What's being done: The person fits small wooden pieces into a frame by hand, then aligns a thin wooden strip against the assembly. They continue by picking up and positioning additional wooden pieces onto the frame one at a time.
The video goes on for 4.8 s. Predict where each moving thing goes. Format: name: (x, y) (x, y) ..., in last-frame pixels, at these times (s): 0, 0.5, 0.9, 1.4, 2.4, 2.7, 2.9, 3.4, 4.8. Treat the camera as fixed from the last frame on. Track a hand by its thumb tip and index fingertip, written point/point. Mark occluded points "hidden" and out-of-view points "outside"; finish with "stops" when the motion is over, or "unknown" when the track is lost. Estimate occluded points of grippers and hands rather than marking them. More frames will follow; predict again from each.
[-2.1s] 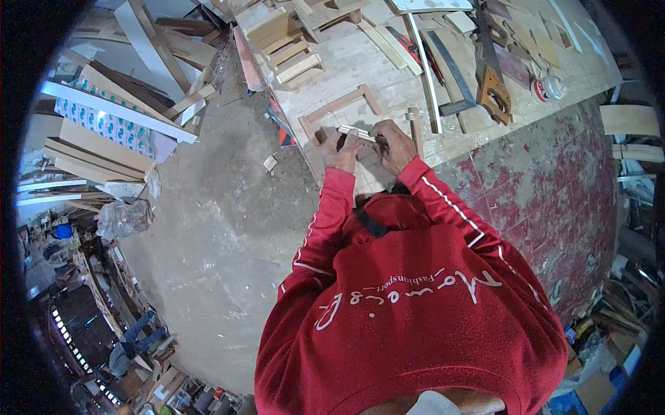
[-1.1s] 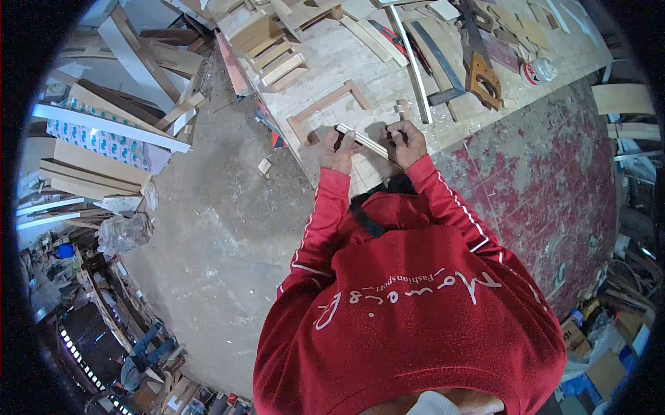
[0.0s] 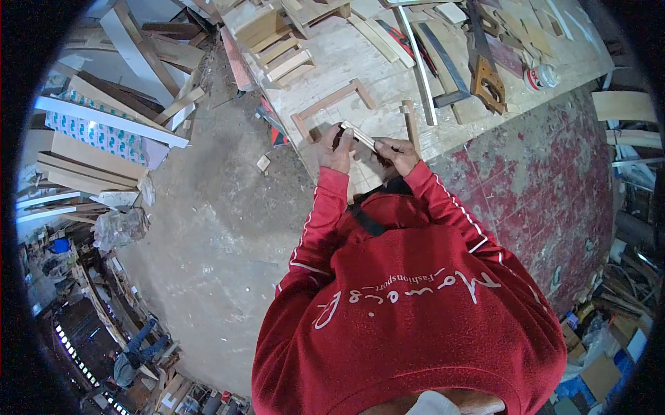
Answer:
pale grooved wooden strip: (363, 138) (364, 143) (359, 141) (368, 131) (393, 130) (392, 127) (395, 129) (382, 121) (392, 57)
left hand: (350, 132)/(348, 127) (347, 132)/(345, 128) (335, 129)/(334, 129) (340, 135)/(335, 132) (361, 133)/(356, 128) (355, 125)/(360, 124) (352, 124)/(368, 126) (348, 127)/(340, 124) (363, 54)/(366, 55)
right hand: (378, 147)/(371, 142) (381, 143)/(368, 145) (385, 148)/(381, 145) (401, 125)/(397, 121) (428, 126)/(425, 123) (428, 121)/(424, 118) (429, 126)/(426, 124) (474, 110)/(472, 105) (461, 82)/(458, 76)

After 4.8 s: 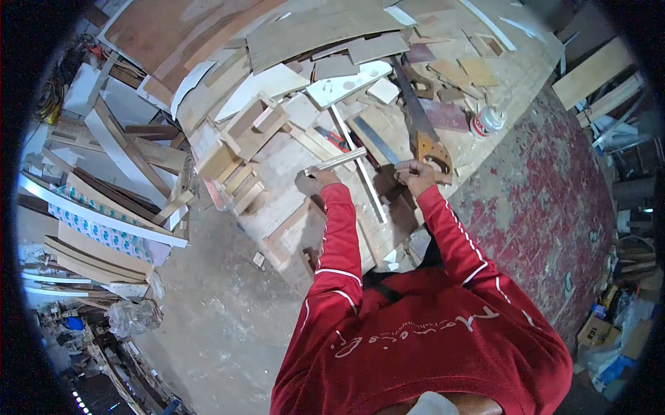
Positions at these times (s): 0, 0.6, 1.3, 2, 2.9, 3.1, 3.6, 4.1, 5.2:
pale grooved wooden strip: (338, 161) (336, 151) (337, 148) (337, 148) (337, 149) (337, 149) (337, 149) (337, 150) (320, 232)
small notched plywood panel: (376, 48) (376, 48) (370, 24) (372, 17) (365, 41) (365, 41) (365, 41) (365, 41) hidden
large thin plywood sheet: (320, 34) (320, 34) (316, 27) (312, 23) (310, 27) (310, 27) (310, 27) (310, 27) hidden
left hand: (311, 167)/(314, 165) (310, 154)/(302, 158) (312, 147)/(307, 152) (311, 150)/(307, 153) (311, 150)/(306, 154) (311, 149)/(306, 154) (311, 150)/(305, 155) (311, 154)/(306, 156) (296, 235)/(293, 232)
right hand: (401, 173)/(397, 167) (380, 88)/(378, 87) (369, 24)/(361, 24) (365, 14)/(363, 16) (362, 70)/(371, 64) (350, 90)/(349, 95) (343, 73)/(340, 74) (352, 87)/(351, 85) (344, 234)/(333, 223)

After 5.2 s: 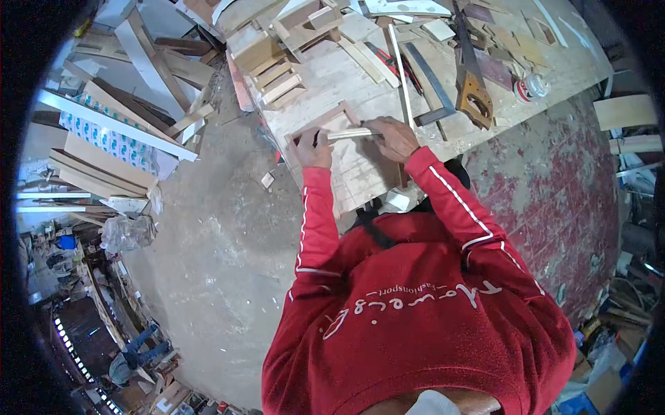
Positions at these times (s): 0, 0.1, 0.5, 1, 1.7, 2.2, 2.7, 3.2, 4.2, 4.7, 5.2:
pale grooved wooden strip: (351, 134) (347, 140) (348, 151) (341, 150) (352, 146) (360, 145) (357, 145) (355, 143) stops
notched brown wooden rail: (401, 171) hidden hidden hidden (392, 148) (397, 150) (395, 162) (393, 157) (398, 167) stops
notched brown wooden rail: (328, 194) (328, 194) (328, 169) (327, 170) hidden hidden hidden hidden (335, 189) stops
left hand: (323, 134)/(321, 132) (316, 148)/(313, 145) (330, 172)/(318, 161) (328, 174)/(316, 161) (333, 166)/(316, 148) (332, 160)/(327, 151) (332, 159)/(329, 150) (333, 161)/(326, 146) (330, 166)/(324, 148) stops
right hand: (377, 139)/(368, 124) (378, 143)/(369, 130) (373, 156)/(364, 144) (360, 151)/(354, 140) (387, 153)/(393, 131) (397, 172)/(406, 145) (394, 180)/(402, 157) (393, 172)/(399, 148) (382, 153)/(378, 129) (380, 152)/(377, 129) (379, 146)/(376, 125)

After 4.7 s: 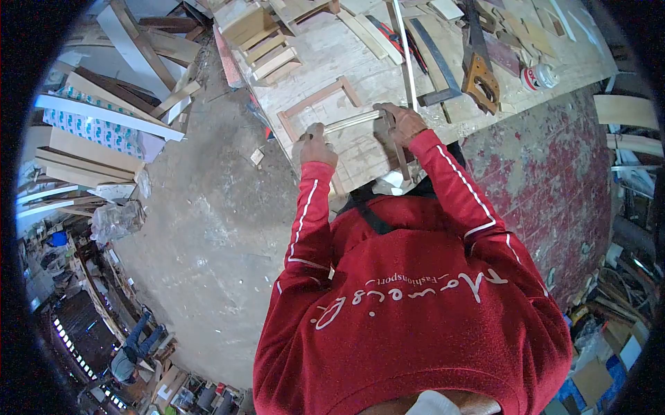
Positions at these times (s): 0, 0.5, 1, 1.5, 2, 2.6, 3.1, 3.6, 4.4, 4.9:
U-shaped wooden frame: (313, 99) (313, 99) (313, 99) (313, 99) (312, 99) (311, 95) (306, 84) (304, 81) (299, 85) (299, 85)
notched brown wooden rail: (399, 149) (398, 147) (398, 147) (397, 148) (397, 148) (397, 148) (397, 148) (397, 148) (393, 132) (396, 141)
left hand: (327, 146)/(321, 126) (326, 145)/(319, 125) (326, 143)/(319, 125) (320, 140)/(297, 125) (292, 125)/(277, 122) (291, 121)/(282, 114) (284, 113)/(277, 106) (281, 106)/(276, 100) (318, 140)/(295, 124) (297, 132)/(277, 127)
right hand: (382, 132)/(379, 107) (379, 126)/(377, 103) (390, 126)/(378, 102) (383, 115)/(391, 94) (351, 99)/(360, 84) (348, 95)/(352, 77) (345, 85)/(345, 67) (338, 80)/(339, 64) (389, 134)/(396, 114) (376, 119)/(384, 96)

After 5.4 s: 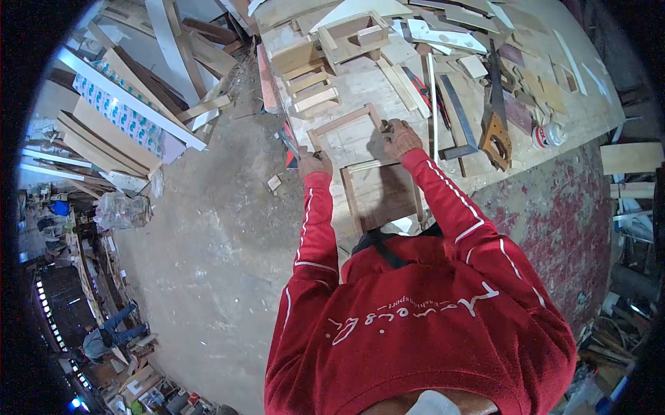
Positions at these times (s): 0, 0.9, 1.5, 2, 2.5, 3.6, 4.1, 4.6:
pale grooved wooden strip: (371, 164) (371, 164) (371, 164) (371, 164) (371, 164) (371, 164) (371, 164) (387, 162)
slatted miniature wooden chair: (306, 80) (306, 80) (302, 80) (289, 69) (285, 57) (286, 52) stops
left hand: (320, 152)/(304, 147) (293, 114)/(293, 119) (290, 113)/(293, 113) (283, 108)/(285, 109) (267, 86)/(276, 91) (270, 147)/(278, 147) (309, 161)/(311, 166) (372, 152)/(376, 157)
right hand: (385, 140)/(392, 125) (350, 114)/(353, 96) (335, 104)/(330, 87) (322, 90)/(325, 71) (312, 85)/(323, 65) (387, 111)/(386, 102) (406, 146)/(406, 140) (411, 163)/(408, 156)

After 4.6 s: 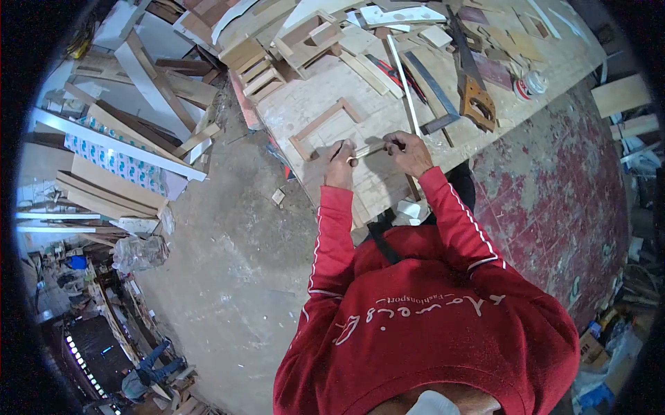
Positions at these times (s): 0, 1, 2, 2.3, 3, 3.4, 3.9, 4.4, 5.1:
pale grooved wooden strip: (368, 149) (360, 154) (360, 154) (360, 154) (360, 154) (364, 150) (367, 149) (362, 137) (371, 145)
U-shaped wooden frame: (318, 121) (318, 120) (306, 114) (299, 110) stops
notched brown wooden rail: (410, 181) (410, 181) (410, 181) (410, 181) (410, 181) (401, 164) (400, 159) stops
left hand: (348, 142)/(353, 146) (295, 144)/(292, 150) (283, 136)/(283, 134) (278, 128)/(279, 129) (316, 149)/(305, 137) (345, 170)/(338, 154) (360, 164)/(358, 149) (361, 149)/(360, 136) (363, 156)/(364, 146)
right hand: (391, 144)/(387, 139) (360, 119)/(361, 108) (332, 97)/(332, 87) (326, 97)/(325, 83) (397, 117)/(398, 111) (400, 169)/(402, 151) stops

